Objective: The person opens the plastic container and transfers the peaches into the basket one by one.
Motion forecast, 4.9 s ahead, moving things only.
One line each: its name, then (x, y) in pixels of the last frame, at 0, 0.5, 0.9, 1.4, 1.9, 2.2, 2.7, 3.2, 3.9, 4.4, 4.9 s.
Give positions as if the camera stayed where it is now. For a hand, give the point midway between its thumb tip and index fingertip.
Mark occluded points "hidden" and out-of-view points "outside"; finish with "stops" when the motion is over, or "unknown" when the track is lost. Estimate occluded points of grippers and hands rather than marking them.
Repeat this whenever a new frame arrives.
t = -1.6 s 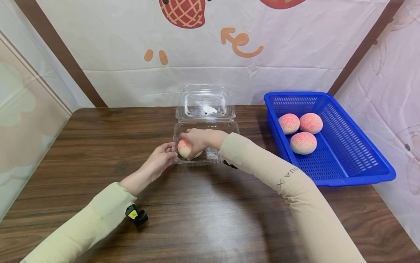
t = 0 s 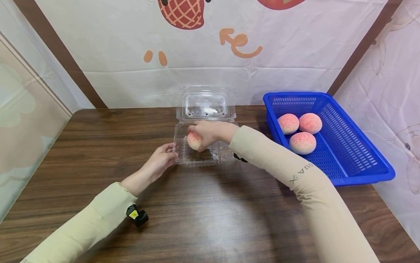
pink and cream peach: (198, 140) (201, 137) (204, 135) (207, 134) (211, 132) (213, 132) (216, 131) (220, 130) (224, 127) (229, 125) (232, 123)
right hand: (185, 143) (188, 139) (191, 139) (195, 137) (199, 136) (201, 135) (205, 134) (209, 132) (213, 131) (217, 131) (219, 128)

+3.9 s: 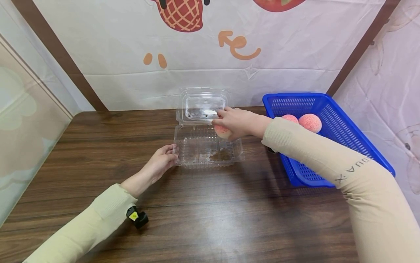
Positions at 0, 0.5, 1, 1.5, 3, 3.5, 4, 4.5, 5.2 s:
pink and cream peach: (224, 129) (228, 127) (231, 124) (235, 122) (253, 120) (259, 119) (266, 117) (274, 116) (281, 114)
right hand: (212, 132) (216, 132) (218, 129) (223, 128) (242, 124) (248, 124) (254, 123) (261, 119) (268, 121)

